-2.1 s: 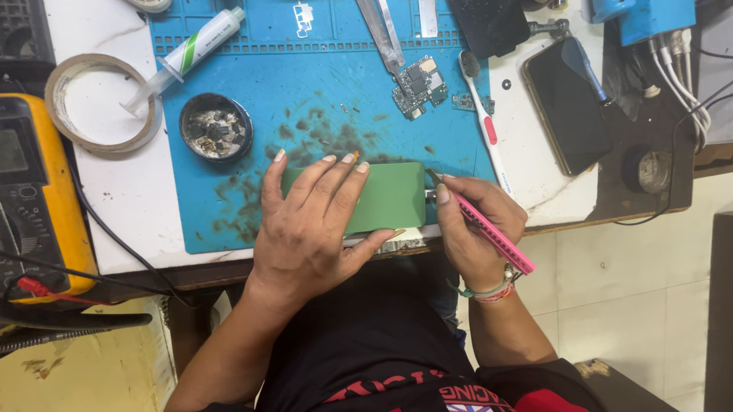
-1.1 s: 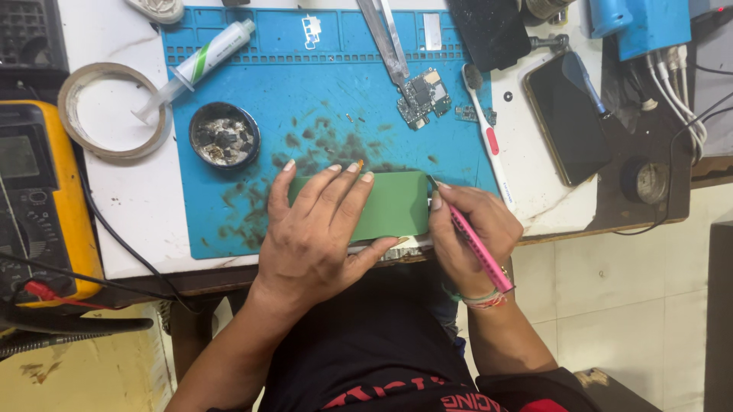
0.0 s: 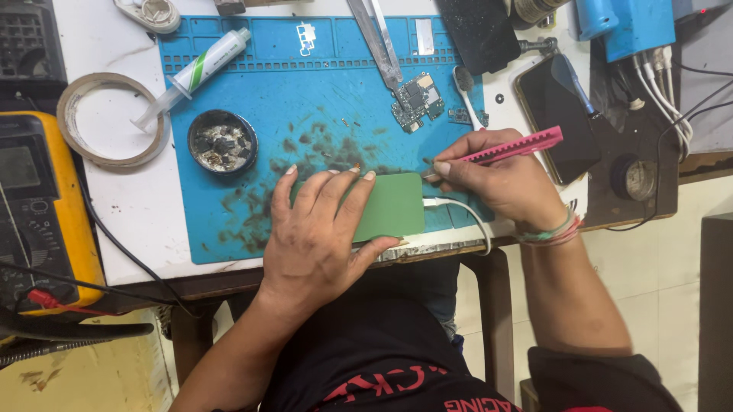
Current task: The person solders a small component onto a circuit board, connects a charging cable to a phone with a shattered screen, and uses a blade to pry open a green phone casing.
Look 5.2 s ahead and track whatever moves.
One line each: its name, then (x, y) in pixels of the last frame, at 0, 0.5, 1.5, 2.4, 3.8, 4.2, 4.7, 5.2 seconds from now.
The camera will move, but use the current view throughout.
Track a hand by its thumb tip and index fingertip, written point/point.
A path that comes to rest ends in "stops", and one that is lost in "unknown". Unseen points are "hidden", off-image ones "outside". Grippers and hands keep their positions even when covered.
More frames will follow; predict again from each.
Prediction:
green smartphone body: (356, 208) (361, 208) (359, 206) (362, 209) (354, 216) (350, 218) (343, 213) (336, 210)
green phone back cover: (365, 209) (370, 209) (362, 215) (364, 218) (355, 224) (351, 227) (344, 222) (337, 217)
pink-handled blade knife: (498, 152) (513, 150) (530, 212) (535, 205) (531, 209) (534, 224) (522, 267) (503, 79)
white charging cable: (470, 212) (470, 212) (445, 211) (452, 215) (445, 228) (442, 232) (432, 226) (472, 224)
left hand: (397, 243)/(367, 176) (398, 239)/(380, 168) (402, 233)/(392, 196) (421, 240)/(422, 195) (427, 256)/(429, 199) (430, 245)/(424, 200) (422, 239)/(411, 201) (421, 235)/(405, 187)
right hand: (442, 164)/(436, 161) (465, 161)/(455, 157) (459, 200)/(459, 190) (472, 205)/(466, 190) (473, 216)/(466, 204) (463, 227)/(465, 216) (447, 240)/(452, 233) (480, 168)/(477, 127)

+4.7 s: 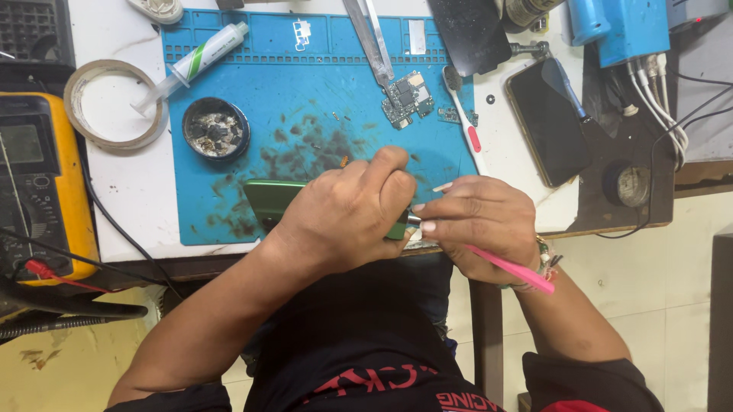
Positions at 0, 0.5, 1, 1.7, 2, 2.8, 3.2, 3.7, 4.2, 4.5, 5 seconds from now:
green smartphone body: (326, 204) (319, 200) (322, 204) (324, 205) (327, 205) (384, 281) (385, 266) (388, 263) (381, 199) (398, 228) (393, 206)
green phone back cover: (326, 212) (319, 207) (322, 211) (323, 212) (326, 212) (378, 300) (381, 284) (379, 282) (399, 250) (385, 267) (394, 263)
pink-handled blade knife: (493, 259) (483, 79) stops
white charging cable: (415, 221) (453, 221) hidden hidden hidden hidden (485, 181) (491, 194) (460, 113) (495, 165) (482, 129)
left hand: (404, 233)/(391, 193) (402, 228)/(385, 179) (389, 197)/(390, 176) (392, 192)/(390, 187) (397, 196)/(407, 164) (416, 221)/(432, 275) (420, 199)/(444, 246) (429, 210)/(439, 251) (383, 151)/(422, 184) (408, 180)/(437, 213) (397, 151)/(435, 188)
right hand: (427, 234)/(431, 226) (459, 163)/(459, 125) (394, 210)/(410, 191) (396, 199)/(413, 199) (399, 200)/(412, 201) (434, 252)/(451, 236) (433, 238)/(449, 212) (446, 239)/(463, 246) (441, 265)/(453, 276) (440, 257)/(462, 246) (427, 280)/(420, 274)

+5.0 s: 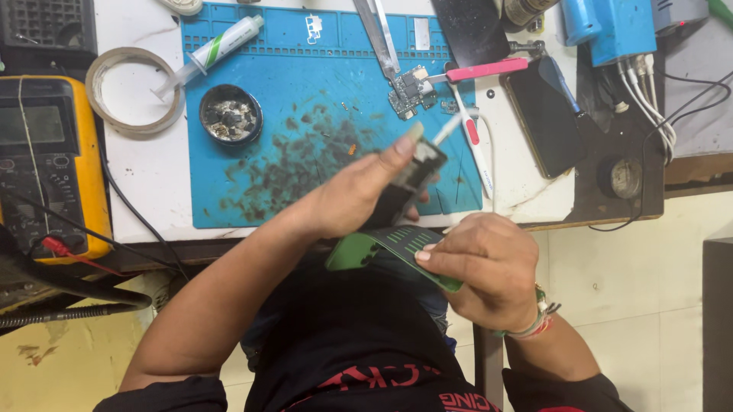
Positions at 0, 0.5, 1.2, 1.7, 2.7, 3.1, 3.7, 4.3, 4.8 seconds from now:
green smartphone body: (395, 192) (394, 188) (393, 192) (393, 192) (392, 193) (393, 191) (432, 195) (455, 188) (463, 185)
green phone back cover: (395, 246) (393, 250) (392, 263) (391, 269) (388, 281) (394, 280) (433, 239) (492, 183) (496, 184)
white charging cable: (481, 118) (493, 119) (492, 119) (490, 117) (487, 117) (490, 115) (533, 124) (538, 66) (545, 84)
left hand: (400, 136)/(435, 178) (405, 127)/(436, 175) (389, 124)/(438, 159) (381, 122)/(436, 150) (378, 119)/(436, 155) (383, 122)/(436, 161) (410, 217)/(450, 241) (454, 241)/(446, 171) (465, 249)/(455, 168)
right hand: (428, 263)/(421, 255) (441, 281)/(418, 268) (430, 307)/(415, 287) (414, 317)/(403, 301) (409, 340)/(392, 326) (415, 330)/(403, 323) (462, 233)/(481, 211) (446, 261)/(474, 197) (443, 262)/(441, 255)

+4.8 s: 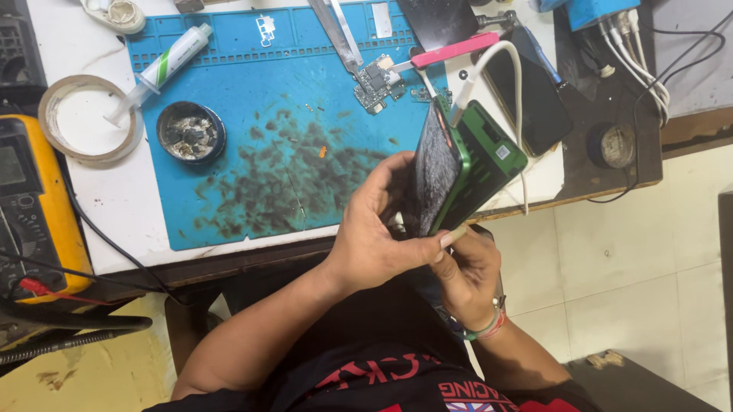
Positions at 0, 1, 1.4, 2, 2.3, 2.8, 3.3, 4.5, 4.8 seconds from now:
green smartphone body: (439, 174) (400, 186) (388, 184) (401, 198) (399, 223) (389, 241) (367, 241) (283, 218) (337, 180)
green phone back cover: (479, 166) (463, 167) (471, 168) (456, 193) (479, 200) (489, 202) (497, 200) (563, 143) (550, 81)
white charging cable: (512, 55) (460, 72) (452, 81) (485, 119) (484, 157) (473, 189) (429, 197) (352, 143) (498, 51)
left hand: (446, 242)/(429, 157) (431, 239)/(412, 156) (424, 243)/(405, 158) (424, 266)/(412, 168) (429, 278)/(407, 178) (424, 283)/(407, 194) (420, 281)/(393, 191) (354, 282)/(333, 176) (339, 216)/(377, 181)
right hand: (432, 254)/(430, 246) (435, 229)/(431, 239) (446, 231)/(434, 240) (413, 240)/(424, 226) (437, 213)/(426, 207) (448, 221)/(440, 205) (462, 213)/(444, 202) (550, 162)/(533, 151) (560, 102)/(524, 80)

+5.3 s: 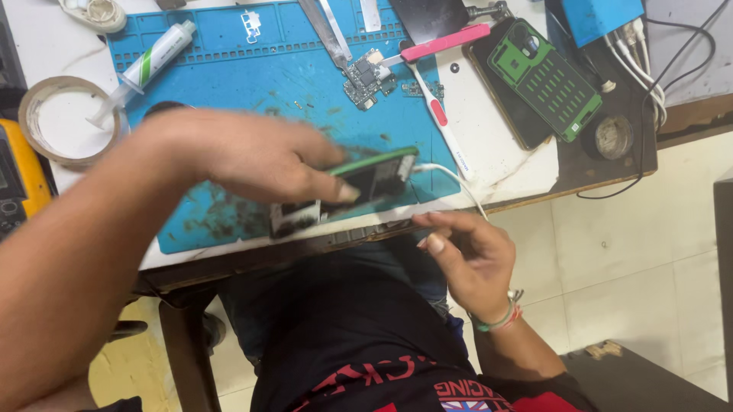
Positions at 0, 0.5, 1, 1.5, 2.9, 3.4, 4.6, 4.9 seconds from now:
green smartphone body: (346, 190) (329, 175) stops
white charging cable: (458, 180) (471, 173) stops
left hand: (334, 210)/(314, 193) (169, 231)/(331, 179) (193, 291)/(322, 209) (160, 369)/(193, 359) (214, 341)/(227, 332) (243, 314)/(247, 308) (253, 312)/(377, 248) (285, 287)/(393, 230)
right hand: (435, 240)/(438, 212) (419, 260)/(436, 213) (413, 260)/(420, 267) (386, 276)/(398, 283) (368, 267)/(382, 272) (356, 277)/(366, 274) (392, 248)/(413, 174) (380, 250)/(407, 169)

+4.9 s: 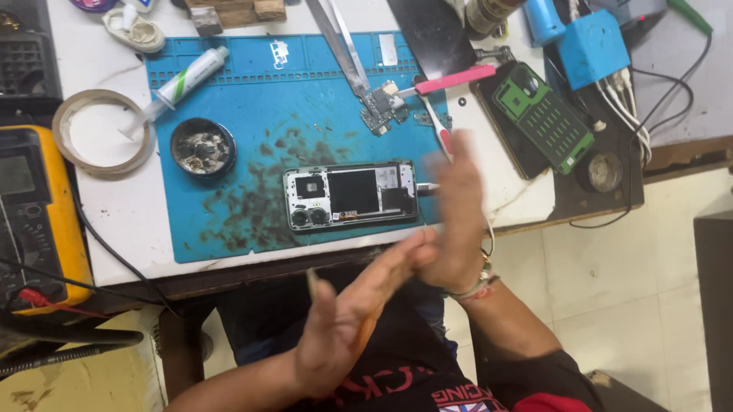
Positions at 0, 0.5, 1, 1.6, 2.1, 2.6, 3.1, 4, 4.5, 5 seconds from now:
workbench drawer: hidden hidden hidden (482, 245) (502, 244) (502, 243) (502, 243) (496, 237) hidden hidden
small orange screwdriver: hidden hidden hidden hidden hidden hidden (528, 260) (504, 248) (663, 83) (633, 15)
blue USB charging hub: (592, 49) (592, 49) (592, 49) (592, 49) (592, 49) (592, 49) (592, 49) (592, 49) (592, 49) (579, 22)
left hand: (315, 289)/(409, 244) (345, 236)/(428, 241) (302, 243)/(247, 179) (326, 229)/(283, 148) (331, 227)/(284, 153) stops
right hand: (395, 262)/(423, 189) (353, 328)/(380, 219) (606, 145)/(601, 153) (433, 264)/(455, 250) (435, 278)/(451, 258) (534, 242)/(537, 249) (542, 243)/(535, 244) (501, 248)/(506, 241) (620, 98)/(653, 77) (587, 49)/(638, 29)

